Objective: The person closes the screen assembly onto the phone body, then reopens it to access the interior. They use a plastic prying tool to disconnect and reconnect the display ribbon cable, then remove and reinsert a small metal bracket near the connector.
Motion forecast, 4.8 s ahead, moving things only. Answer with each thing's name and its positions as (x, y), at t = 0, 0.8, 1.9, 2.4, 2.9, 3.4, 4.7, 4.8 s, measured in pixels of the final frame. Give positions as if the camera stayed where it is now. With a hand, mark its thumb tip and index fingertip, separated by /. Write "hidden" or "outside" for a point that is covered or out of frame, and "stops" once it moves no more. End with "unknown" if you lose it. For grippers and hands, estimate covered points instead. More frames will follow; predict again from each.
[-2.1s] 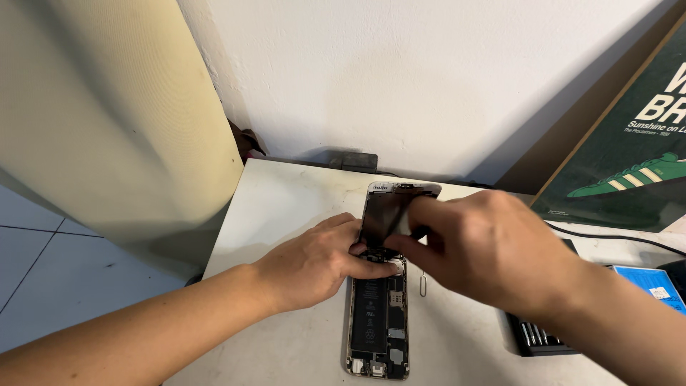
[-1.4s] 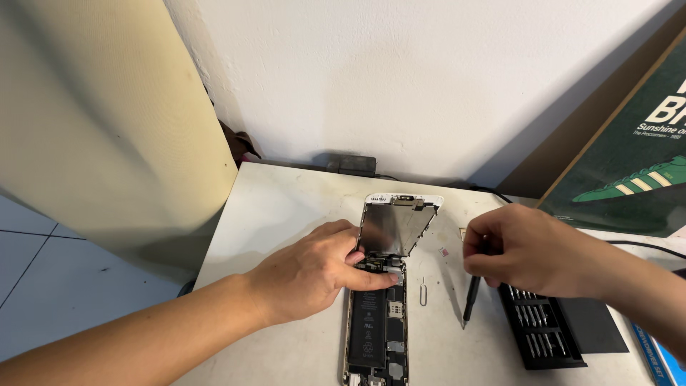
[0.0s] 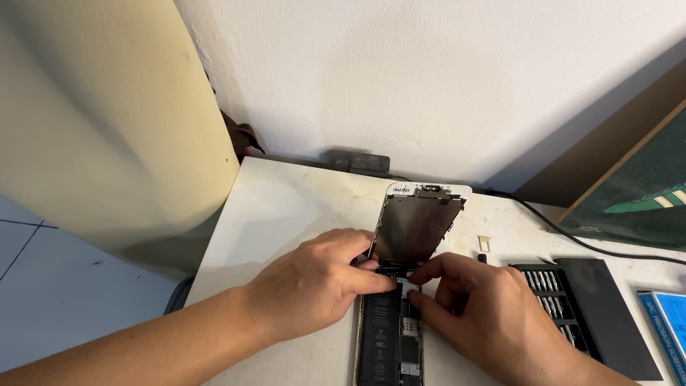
small silver metal bracket: (411, 287) (408, 297) hidden hidden (435, 320) (450, 303) (457, 285) (455, 285)
left hand: (362, 277)/(388, 286) (368, 279)/(387, 286) (363, 279)/(364, 285) (365, 267)/(350, 264) (370, 274)/(353, 254) stops
right hand: (421, 305)/(422, 286) (421, 319)/(427, 312) (455, 360)/(450, 361) (463, 374)/(440, 360) (458, 323)/(453, 312) (470, 302)/(456, 292) (488, 286)/(459, 280) (482, 291)/(458, 280)

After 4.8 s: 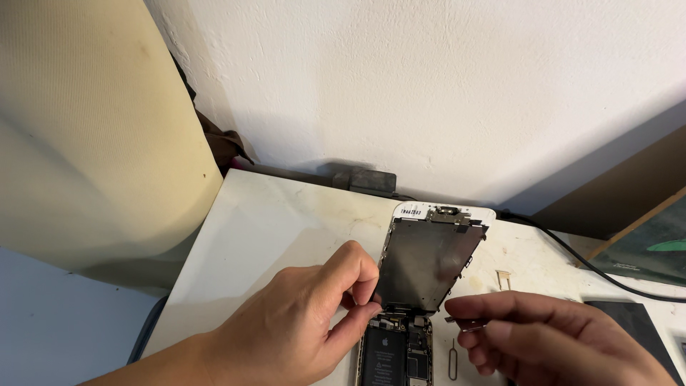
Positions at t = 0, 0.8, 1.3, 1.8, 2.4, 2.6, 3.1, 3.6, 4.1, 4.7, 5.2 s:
white-framed phone screen assembly: (429, 257) (437, 271) (433, 267) (427, 263) (428, 263) (432, 264) (436, 266) (435, 264) (436, 266) (435, 265) (441, 277)
small silver metal bracket: (469, 323) (456, 341) (494, 312) (507, 306) (447, 338) (433, 340) (419, 338) stops
left hand: (372, 315)/(354, 296) (375, 318)/(362, 279) (378, 316)/(362, 276) (376, 314)/(357, 275) (375, 314)/(359, 273) (377, 315)/(361, 273) (378, 315)/(364, 277) (376, 313)/(361, 278) (375, 313)/(363, 280) stops
right hand: (499, 329)/(471, 313) (480, 351)/(473, 328) (514, 330)/(514, 299) (519, 330)/(522, 299) (464, 359)/(464, 333) (450, 361)/(452, 338) (434, 358)/(431, 342) (432, 358)/(428, 341) (429, 366)/(427, 344) (430, 362)/(425, 338) (429, 356)/(421, 330)

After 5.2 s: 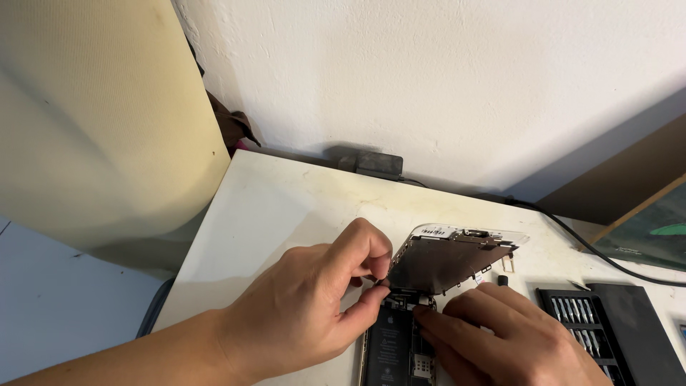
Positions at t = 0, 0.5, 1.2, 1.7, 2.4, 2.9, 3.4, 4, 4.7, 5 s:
white-framed phone screen assembly: (450, 261) (451, 259) (451, 258) (449, 259) (453, 264) (449, 264) (446, 252) (439, 249) (435, 258) (434, 263)
left hand: (386, 293)/(374, 267) (384, 292)/(373, 266) (383, 294)/(373, 264) (386, 299)/(371, 269) (385, 299)/(372, 271) (383, 298)/(371, 274) (378, 306)/(393, 318) (363, 313)/(406, 332) (356, 309)/(408, 331) (373, 318)/(409, 329)
right hand: (433, 341)/(426, 315) (440, 348)/(419, 313) (442, 357)/(416, 321) (434, 357)/(428, 322) (432, 354)/(421, 319) (432, 352)/(423, 319) (432, 352)/(421, 317) (443, 349)/(418, 323) (437, 355)/(418, 323) (441, 351)/(422, 327)

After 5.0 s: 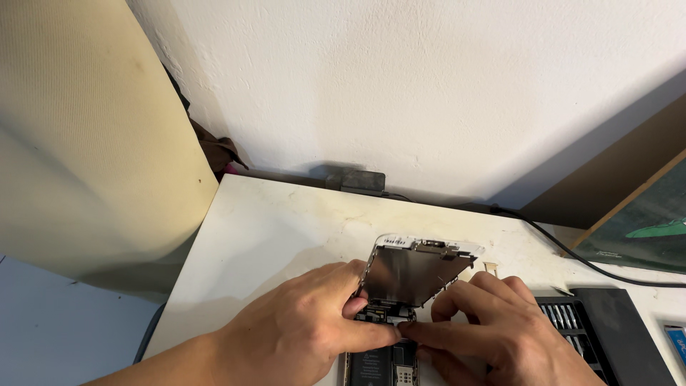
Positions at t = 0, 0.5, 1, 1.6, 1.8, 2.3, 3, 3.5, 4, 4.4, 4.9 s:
black precision screwdriver: (479, 289) (479, 289) (479, 289) (489, 332) (490, 336) (445, 320) (417, 314) (415, 313) (411, 315) (408, 316) (402, 316)
left hand: (360, 328)/(394, 337) (342, 318)/(398, 337) (339, 323)/(401, 338) (337, 319)/(400, 337) (339, 319)/(399, 337) (362, 322)/(402, 330) (360, 325)/(403, 333) (373, 336)/(402, 335) (372, 337)/(403, 335) (363, 326)/(406, 332) (370, 329)/(404, 332)
right hand: (431, 356)/(411, 334) (446, 353)/(410, 334) (488, 328)/(458, 307) (479, 317)/(496, 299) (487, 317)/(501, 292) (471, 316)/(460, 282) (443, 316)/(430, 283) (429, 327)/(429, 291) (408, 325)/(418, 301) (439, 314)/(418, 290) (433, 313)/(433, 285)

